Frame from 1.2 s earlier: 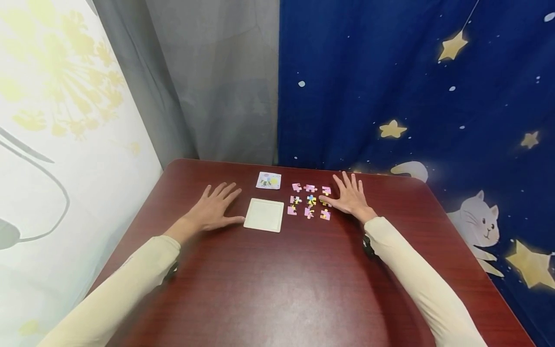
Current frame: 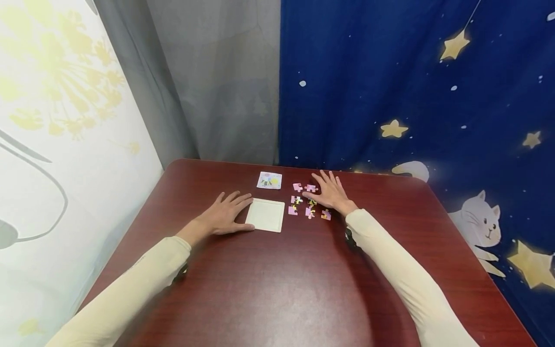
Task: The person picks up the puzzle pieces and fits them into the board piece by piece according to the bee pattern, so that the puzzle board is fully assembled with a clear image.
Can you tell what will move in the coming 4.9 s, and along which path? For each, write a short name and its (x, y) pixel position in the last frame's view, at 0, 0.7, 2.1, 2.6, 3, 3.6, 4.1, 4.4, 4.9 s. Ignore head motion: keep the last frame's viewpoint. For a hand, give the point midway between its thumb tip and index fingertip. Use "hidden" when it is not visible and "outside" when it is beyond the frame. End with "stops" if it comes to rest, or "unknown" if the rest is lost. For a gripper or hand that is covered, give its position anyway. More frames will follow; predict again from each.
pink corner puzzle piece: (297, 187) (297, 187) (297, 187) (297, 187) (297, 188) (296, 186) (290, 188) (284, 191) (270, 198)
right hand: (304, 183) (298, 184) (292, 188) (293, 187) (294, 189) (291, 187) (285, 189) (279, 193) (266, 199)

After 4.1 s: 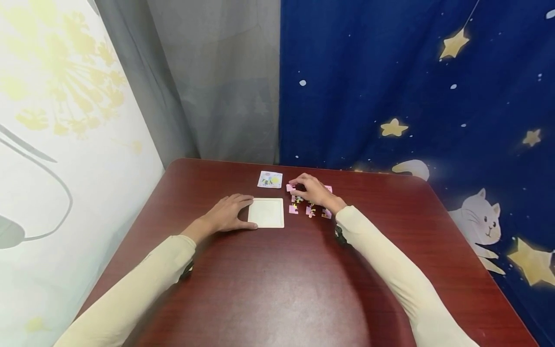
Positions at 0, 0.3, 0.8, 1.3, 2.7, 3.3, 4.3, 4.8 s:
pink corner puzzle piece: (290, 187) (285, 190) (270, 197) (261, 201) stops
right hand: (285, 188) (279, 192) (266, 198) (256, 202) (250, 205) (251, 205) (266, 196) (283, 187)

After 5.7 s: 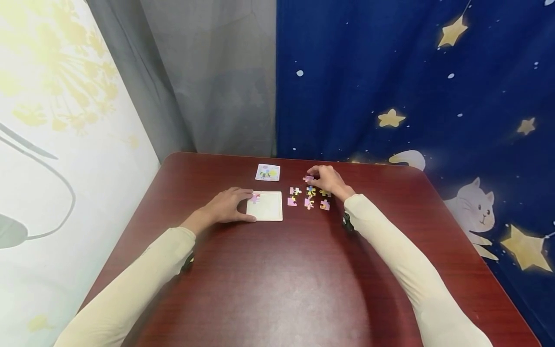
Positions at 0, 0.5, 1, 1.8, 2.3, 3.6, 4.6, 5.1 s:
pink edge puzzle piece: (309, 179) (308, 179) (308, 178) (302, 179) (294, 183) (274, 193) (264, 195) (264, 195)
right hand: (303, 177) (304, 177) (303, 178) (295, 180) (289, 183) (268, 194) (258, 198) (258, 198)

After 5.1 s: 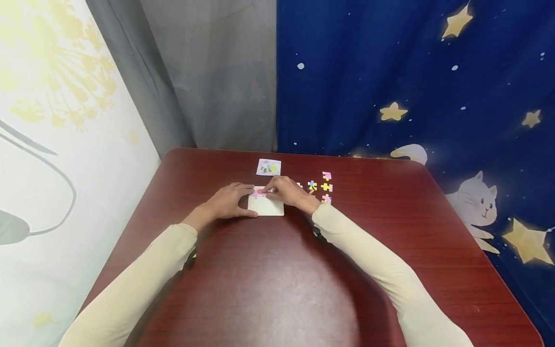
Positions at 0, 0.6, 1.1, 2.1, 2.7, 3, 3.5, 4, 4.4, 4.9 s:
pink corner puzzle piece: (327, 175) (327, 175) (327, 175) (327, 175) (327, 175) (327, 175) (327, 175) (326, 175) (320, 175) (313, 176)
right hand: (259, 194) (260, 194) (269, 187) (299, 178) (312, 175) (318, 173) (321, 174) (319, 175) (312, 175) (306, 177)

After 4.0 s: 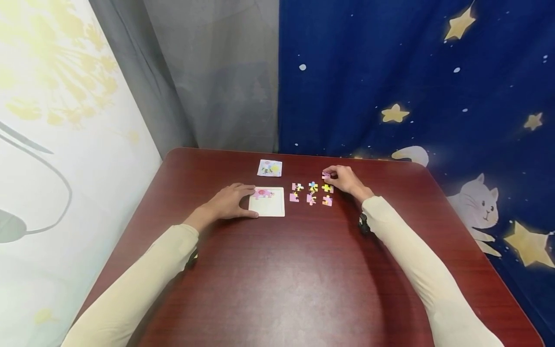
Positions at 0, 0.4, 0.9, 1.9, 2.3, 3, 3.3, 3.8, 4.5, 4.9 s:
pink corner puzzle piece: (327, 176) (321, 176) (315, 177) (298, 182) (292, 185) (283, 189) (280, 190) stops
right hand: (320, 176) (313, 176) (308, 178) (290, 185) (284, 188) (273, 192) (270, 194) stops

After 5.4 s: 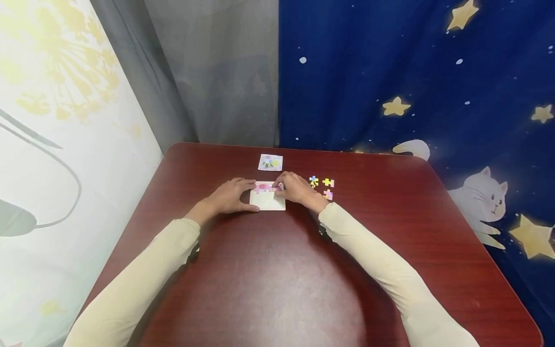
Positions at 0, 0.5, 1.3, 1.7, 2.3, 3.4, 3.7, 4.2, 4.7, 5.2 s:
right hand: (269, 190) (269, 190) (267, 189) (267, 189) (268, 190) (268, 190) (269, 190) (269, 190) (274, 187) (288, 179)

